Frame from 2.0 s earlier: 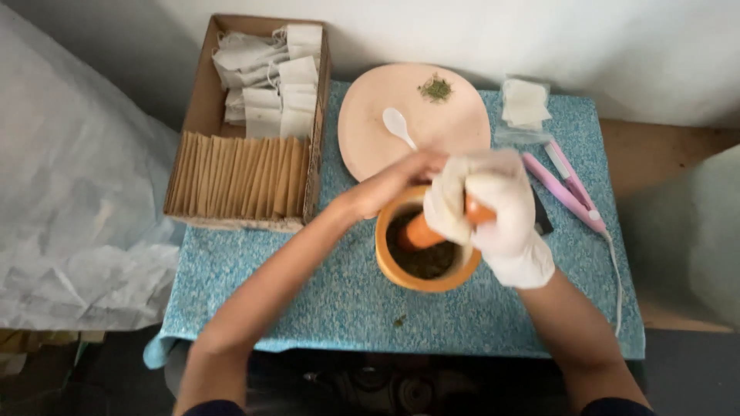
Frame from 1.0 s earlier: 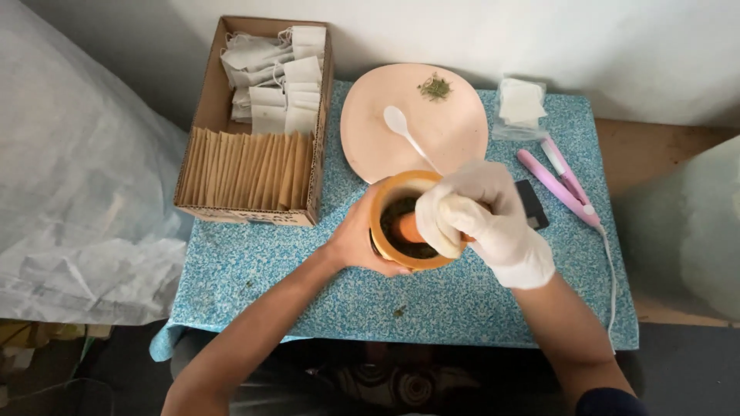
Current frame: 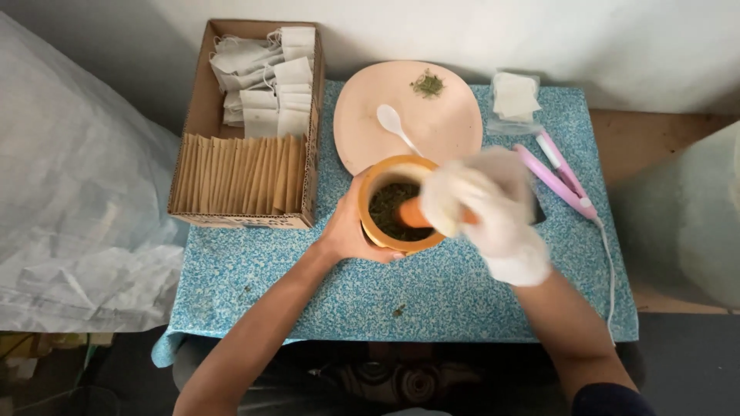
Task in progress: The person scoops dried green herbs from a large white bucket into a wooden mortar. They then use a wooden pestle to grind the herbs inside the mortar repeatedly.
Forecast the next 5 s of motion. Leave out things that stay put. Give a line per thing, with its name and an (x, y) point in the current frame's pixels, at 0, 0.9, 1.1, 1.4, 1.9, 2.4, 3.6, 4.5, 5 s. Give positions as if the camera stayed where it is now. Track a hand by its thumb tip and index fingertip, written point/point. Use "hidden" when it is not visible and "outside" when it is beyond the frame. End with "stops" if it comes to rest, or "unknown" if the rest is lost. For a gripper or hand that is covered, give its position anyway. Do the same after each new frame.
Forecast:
wooden pestle: (442, 213) (448, 204) (436, 205) (449, 205) (420, 198) (430, 198) (432, 210) (422, 209) (422, 217)
left hand: (402, 253)/(382, 158) (394, 252)/(376, 159) (393, 252)/(375, 157) (394, 251)/(376, 156) (393, 251)/(373, 155) (394, 253)/(381, 161) (368, 259)/(364, 161) (380, 264)/(358, 158) (386, 265)/(363, 160)
right hand: (455, 176)/(465, 227) (494, 153)/(495, 213) (474, 159)/(472, 211) (515, 158)/(497, 221) (475, 171)/(449, 216) (491, 169)/(463, 222) (449, 187)/(446, 249) (469, 192)/(449, 243) (482, 212)/(446, 263)

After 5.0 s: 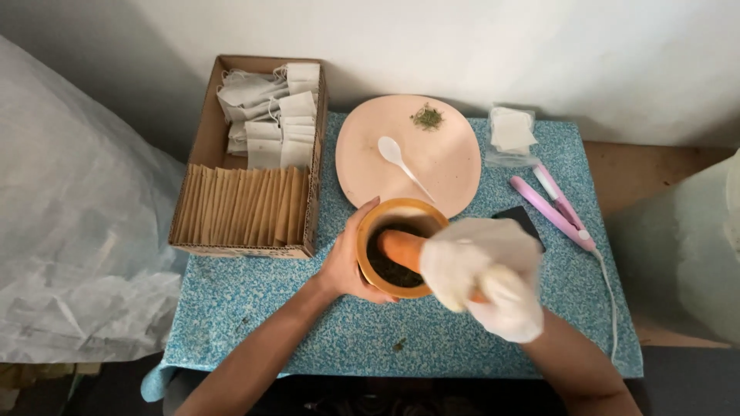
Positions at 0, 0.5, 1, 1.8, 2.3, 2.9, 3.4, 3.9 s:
wooden pestle: (432, 265) (422, 251) (448, 261) (419, 257) (442, 254) (453, 261) (450, 257) (436, 253)
right hand: (494, 266)/(456, 310) (468, 238)/(446, 285) (498, 236)/(483, 291) (470, 231)/(448, 281) (519, 253)/(480, 309) (495, 267)/(482, 301) (476, 258)/(479, 296) (468, 252)/(460, 296)

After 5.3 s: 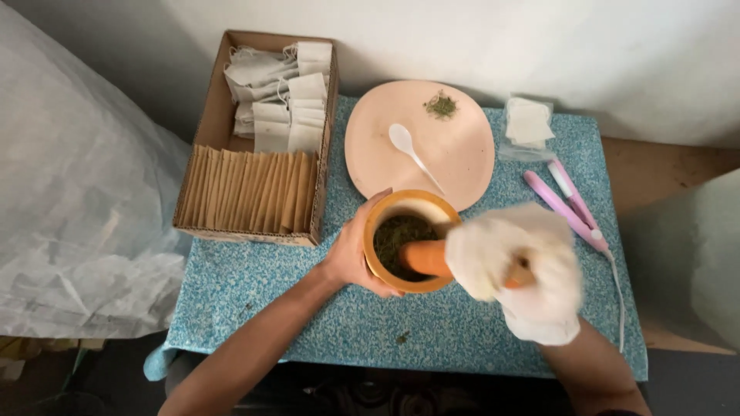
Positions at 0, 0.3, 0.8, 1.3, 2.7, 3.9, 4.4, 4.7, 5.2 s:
wooden mortar: (413, 242) (412, 238) (414, 241) (412, 241) (417, 278) (427, 316) (430, 315) (423, 315) (423, 321)
wooden pestle: (462, 262) (449, 255) (457, 258) (433, 263) (451, 302) (478, 370) (465, 360) (458, 343) (451, 386)
left hand: (400, 289)/(388, 184) (395, 290)/(382, 185) (397, 295)/(388, 187) (394, 291)/(381, 184) (401, 330)/(403, 198) (442, 389)/(418, 233) (446, 382)/(398, 247) (434, 391)/(372, 246) (447, 367)/(437, 276)
right hand: (493, 234)/(471, 278) (524, 250)/(476, 289) (526, 248)/(480, 285) (548, 273)/(486, 314) (510, 293)/(488, 333) (544, 373)/(514, 396) (545, 337)/(505, 379) (495, 333)/(494, 365) (476, 394)/outside

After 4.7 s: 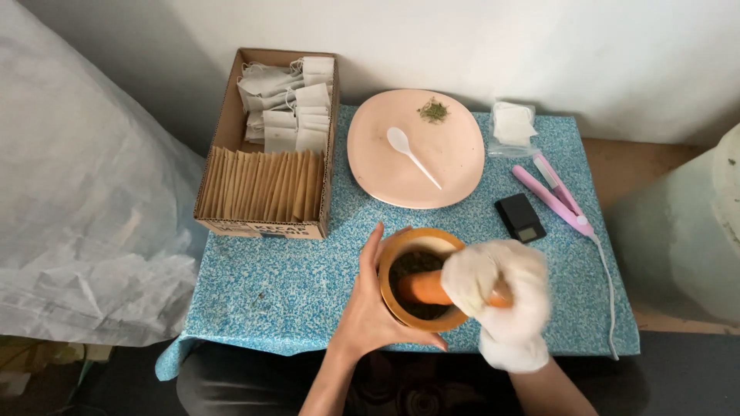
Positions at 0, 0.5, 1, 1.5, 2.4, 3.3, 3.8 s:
wooden pestle: (456, 289) (450, 304) (448, 301) (457, 290) (456, 287) (470, 298) (479, 301)
left hand: (437, 347)/(376, 224) (448, 317)/(435, 241) (446, 324)/(427, 246) (443, 324)/(411, 238) (440, 322)/(402, 236) (439, 329)/(396, 239) (437, 330)/(395, 240)
right hand: (486, 274)/(488, 307) (469, 299)/(476, 343) (485, 311)/(463, 336) (494, 279)/(482, 318) (518, 282)/(481, 324) (526, 316)/(480, 346) (539, 334)/(484, 354)

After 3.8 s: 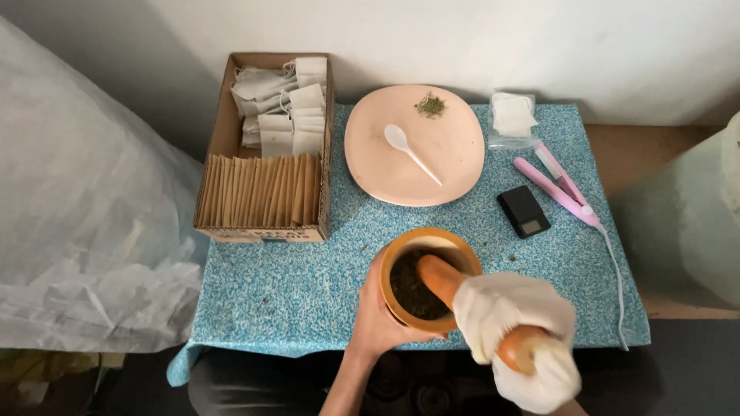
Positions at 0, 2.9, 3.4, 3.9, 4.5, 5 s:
wooden mortar: (430, 281) (425, 276) (425, 276) (425, 276) (425, 254) (428, 245)
wooden pestle: (480, 307) (487, 296) (478, 294) (460, 282) (466, 249) (460, 224)
right hand: (541, 344)/(487, 359) (577, 313)/(515, 324) (583, 297)/(505, 325) (538, 272)/(478, 312) (514, 242)/(478, 282) (483, 204)/(463, 249)

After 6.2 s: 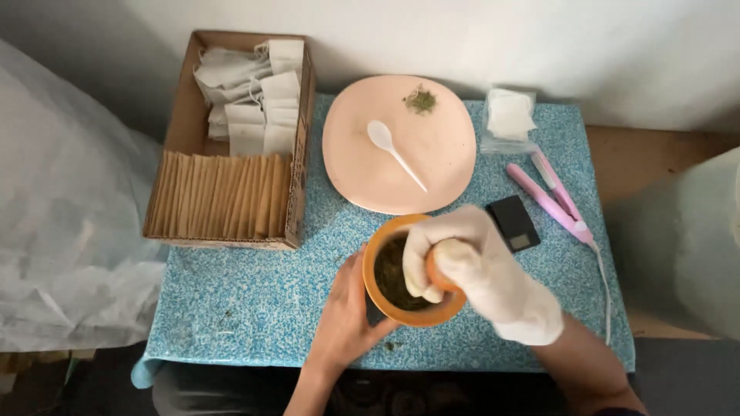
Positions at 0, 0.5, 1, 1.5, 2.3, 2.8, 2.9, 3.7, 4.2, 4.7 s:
wooden pestle: (439, 267) (460, 274) (458, 271) (456, 279) (469, 254) (446, 248) (462, 248) (457, 262) (451, 262) (452, 270)
left hand: (409, 309)/(371, 244) (408, 306)/(370, 244) (409, 307)/(373, 244) (411, 312)/(373, 243) (408, 308)/(372, 239) (407, 305)/(372, 239) (407, 305)/(372, 239) (411, 305)/(367, 237) (410, 307)/(375, 240) (400, 212)/(431, 196)
right hand: (438, 250)/(430, 289) (479, 247)/(465, 299) (456, 256)/(451, 299) (450, 271)/(467, 319) (518, 169)/(499, 247) (481, 192)/(464, 249) (508, 196)/(481, 252) (484, 236)/(466, 275) (486, 226)/(471, 273) (488, 245)/(462, 287)

